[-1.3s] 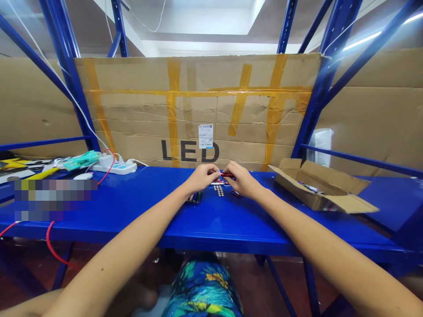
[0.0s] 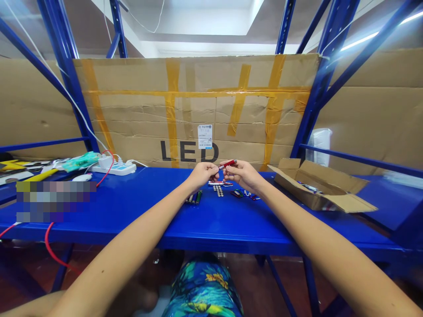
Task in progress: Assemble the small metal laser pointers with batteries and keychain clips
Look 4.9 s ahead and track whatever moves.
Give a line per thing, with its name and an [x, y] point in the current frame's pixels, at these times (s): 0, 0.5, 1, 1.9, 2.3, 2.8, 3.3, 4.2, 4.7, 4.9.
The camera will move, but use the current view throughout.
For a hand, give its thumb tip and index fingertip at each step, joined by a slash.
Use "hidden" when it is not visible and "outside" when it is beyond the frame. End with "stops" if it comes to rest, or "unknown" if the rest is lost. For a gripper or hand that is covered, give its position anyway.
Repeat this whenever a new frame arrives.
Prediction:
red metal laser pointer: [227, 164] [216, 163] [202, 164] [217, 172] [220, 174] [220, 173] [219, 171] [223, 171] stops
metal keychain clip: hidden [236, 191] [234, 187] [229, 179] [226, 178] [224, 177] [228, 171] hidden hidden hidden
left hand: [221, 169]/[219, 174] [210, 162]/[207, 165] [205, 156]/[204, 154] [220, 175]/[223, 175] [222, 179]/[223, 168] [219, 175]/[222, 171] [215, 173]/[215, 173] [207, 152]/[216, 162] [199, 150]/[214, 160] [199, 150]/[214, 160]
right hand: [226, 167]/[222, 165] [233, 187]/[234, 185] unknown

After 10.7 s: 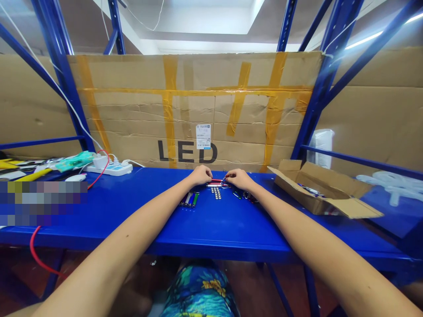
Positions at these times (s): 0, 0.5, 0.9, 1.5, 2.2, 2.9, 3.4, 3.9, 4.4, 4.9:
green metal laser pointer: [196, 198] [196, 198] [196, 198] [196, 198] [199, 202] [210, 204] [233, 177] [229, 179] [227, 183] [228, 188]
left hand: [209, 180]/[212, 179] [209, 182]/[213, 182] [211, 183]/[213, 182] [196, 190]/[198, 191] [197, 191]/[198, 193] [197, 193]/[198, 194] [215, 193]/[217, 195] [217, 197]/[217, 199] [208, 196]/[214, 198] [207, 198]/[209, 199]
right hand: [227, 179]/[224, 180] [230, 183]/[223, 183] [230, 183]/[222, 184] [216, 186]/[209, 188] [200, 202]/[199, 203] [210, 213]/[211, 211] [238, 184]/[233, 181] [234, 186]/[231, 184] [231, 190]/[230, 187] [230, 197]/[229, 193]

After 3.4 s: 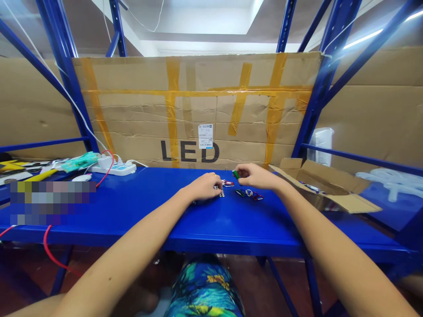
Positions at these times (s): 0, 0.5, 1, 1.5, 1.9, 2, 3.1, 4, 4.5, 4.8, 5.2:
green metal laser pointer: [236, 175] [232, 177] [230, 181] [231, 186] [230, 186] [230, 187] [228, 184] stops
left hand: [219, 190]/[221, 193] [221, 194]/[221, 196] [212, 193]/[218, 195] [211, 196]/[213, 197] [214, 190]/[216, 192] [214, 187]/[218, 190] [223, 183]/[228, 183] [220, 181]/[225, 177] [224, 184]/[229, 173] [223, 185]/[229, 177] [223, 184]/[230, 172]
right hand: [241, 181]/[236, 179] [238, 183]/[234, 182] [235, 187]/[233, 185] [234, 194]/[233, 191] [235, 194]/[231, 194] [234, 195]/[231, 194] [230, 192]/[230, 193] [233, 183]/[226, 182] [230, 189]/[234, 189] stops

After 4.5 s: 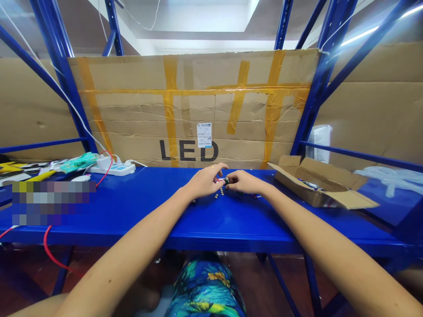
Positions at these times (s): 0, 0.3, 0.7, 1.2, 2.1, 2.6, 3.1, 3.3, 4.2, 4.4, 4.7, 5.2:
green metal laser pointer: [228, 180] [228, 179] [228, 180] [228, 180] [228, 174] [233, 175] [249, 163] [249, 170] [239, 171] [230, 171] [227, 176] [226, 177]
left hand: [223, 182]/[229, 171] [222, 183]/[228, 176] [223, 182]/[229, 170] [222, 185]/[228, 180] [222, 180]/[225, 174] [217, 189]/[217, 191] [218, 197]/[218, 196] [218, 197]/[218, 198] [217, 196]/[217, 196] [219, 182]/[221, 183] [222, 176]/[225, 176] [223, 179]/[225, 178]
right hand: [229, 187]/[234, 187] [230, 185]/[233, 187] [229, 185]/[233, 187] [228, 185]/[231, 187] [230, 178]/[224, 178] [230, 175]/[232, 178] [244, 170]/[246, 173] [245, 179]/[246, 179] [238, 176]/[235, 175] [232, 177]/[228, 177] [228, 181]/[228, 184] [226, 181]/[227, 183]

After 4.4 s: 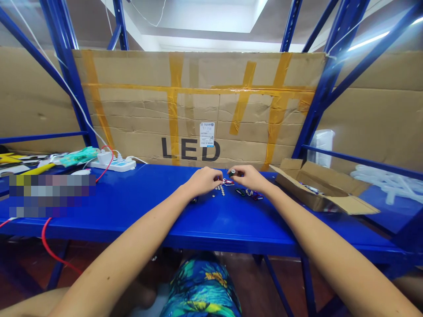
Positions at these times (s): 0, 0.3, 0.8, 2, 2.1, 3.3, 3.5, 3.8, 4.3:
green metal laser pointer: [232, 172] [229, 176] [228, 177] [228, 180] [228, 181] [228, 177] [227, 179] [226, 175] [230, 173]
left hand: [221, 182]/[223, 183] [225, 176]/[227, 176] [225, 179]/[227, 179] [219, 181]/[220, 182] [221, 177]/[224, 178] [219, 176]/[224, 172] [221, 175]/[226, 171] [220, 173]/[225, 170] [223, 172]/[222, 165]
right hand: [234, 177]/[230, 178] [230, 181]/[230, 184] [228, 181]/[229, 184] [231, 184]/[233, 186] [230, 185]/[232, 187] [230, 182]/[232, 185] [229, 184]/[230, 187] [228, 180]/[225, 181] [228, 175]/[227, 175]

